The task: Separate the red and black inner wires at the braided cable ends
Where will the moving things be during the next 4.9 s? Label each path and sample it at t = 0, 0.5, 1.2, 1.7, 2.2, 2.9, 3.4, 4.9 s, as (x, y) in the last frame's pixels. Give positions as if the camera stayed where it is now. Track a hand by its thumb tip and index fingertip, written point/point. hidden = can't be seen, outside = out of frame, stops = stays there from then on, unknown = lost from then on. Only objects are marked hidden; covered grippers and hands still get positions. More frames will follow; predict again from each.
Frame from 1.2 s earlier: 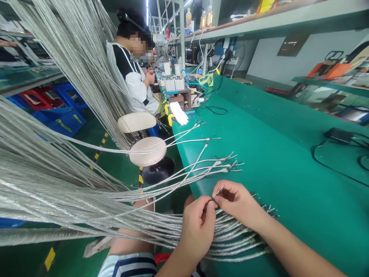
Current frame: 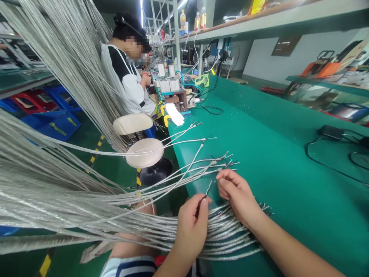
left hand: (205, 201)/(210, 205) (205, 200)/(208, 210) (202, 199)/(205, 216) (203, 200)/(206, 215) (205, 202)/(205, 208) (204, 198)/(205, 205) (203, 200)/(205, 206) (204, 201)/(207, 209)
right hand: (219, 180)/(218, 181) (210, 189)/(212, 191) (212, 184)/(210, 189) (212, 189)/(212, 185) (212, 190)/(213, 186) (211, 199)/(211, 200) (212, 196)/(203, 190) (219, 187)/(214, 188)

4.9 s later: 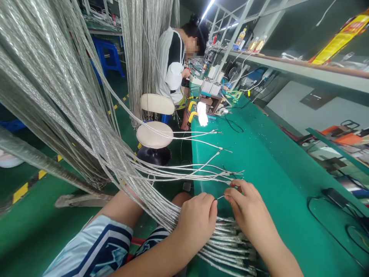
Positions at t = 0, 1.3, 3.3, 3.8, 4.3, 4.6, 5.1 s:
right hand: (230, 197)/(225, 196) (236, 202)/(234, 202) (224, 192)/(221, 211) unknown

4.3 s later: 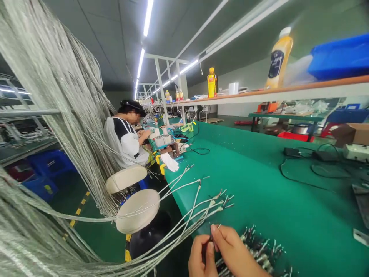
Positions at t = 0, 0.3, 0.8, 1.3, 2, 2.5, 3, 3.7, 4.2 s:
left hand: (210, 242)/(211, 242) (212, 240)/(214, 241) (215, 241)/(219, 239) (215, 241)/(220, 242) (214, 238)/(219, 244) (213, 236)/(216, 238) (212, 234)/(218, 243) stops
right hand: (211, 225)/(217, 247) (207, 230)/(218, 249) (212, 226)/(219, 246) (212, 225)/(220, 244) (236, 201)/(239, 222) (221, 211)/(218, 217) (212, 222)/(214, 225) (215, 223)/(220, 225) (221, 214)/(222, 214)

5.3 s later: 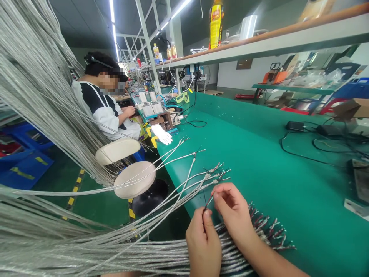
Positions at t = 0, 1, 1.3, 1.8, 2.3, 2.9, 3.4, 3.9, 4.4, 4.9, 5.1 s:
right hand: (215, 192)/(216, 193) (211, 209)/(207, 211) (210, 202)/(207, 202) (224, 201)/(209, 196) (229, 199)/(222, 196) (203, 202)/(215, 218) (208, 195)/(220, 215) (213, 190)/(222, 209) (232, 168)/(237, 188) (213, 191)/(222, 200) (237, 167)/(243, 179)

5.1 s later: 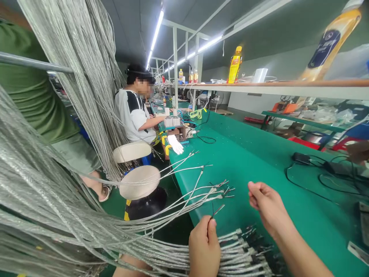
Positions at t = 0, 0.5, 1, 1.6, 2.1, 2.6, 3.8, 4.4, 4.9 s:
braided silver cable: (212, 218) (204, 212) (212, 220) (209, 215) (211, 217) (206, 178) hidden hidden hidden
large bundle of braided cables: (170, 257) (170, 257) (170, 257) (170, 257) (170, 257) (170, 257) (178, 266) (175, 261) outside
small bunch of braided cables: (190, 202) (190, 202) (190, 202) (190, 202) (190, 202) (190, 202) (190, 202) (183, 205) (182, 195)
left hand: (212, 219)/(215, 231) (205, 214)/(212, 222) (215, 222)/(220, 227) (211, 218)/(215, 228) (213, 220)/(217, 229) (209, 187)/(215, 185) (163, 272)/(171, 257) (174, 218)/(169, 205) (173, 207)/(169, 204)
right hand: (242, 183)/(246, 196) (224, 207)/(227, 203) (213, 208)/(219, 227) (227, 196)/(232, 213) (237, 194)/(237, 211) (207, 222)/(210, 229) (219, 232)/(200, 230) outside/(186, 235) outside

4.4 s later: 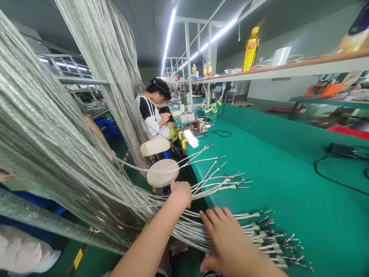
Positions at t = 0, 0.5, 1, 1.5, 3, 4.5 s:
braided silver cable: hidden hidden hidden hidden (254, 225) (262, 223)
large bundle of braided cables: (193, 229) (195, 245) (216, 245) (193, 232) (251, 235) (251, 235)
left hand: (192, 201)/(187, 190) (191, 192)/(187, 189) (207, 215)/(211, 203) (236, 241)/(240, 235) (215, 237)/(220, 237) (262, 227)/(260, 237)
right hand: (202, 260)/(202, 213) outside/(212, 251) (233, 227)/(232, 231) (258, 201)/(254, 199) (269, 220)/(264, 218) (271, 216)/(270, 227)

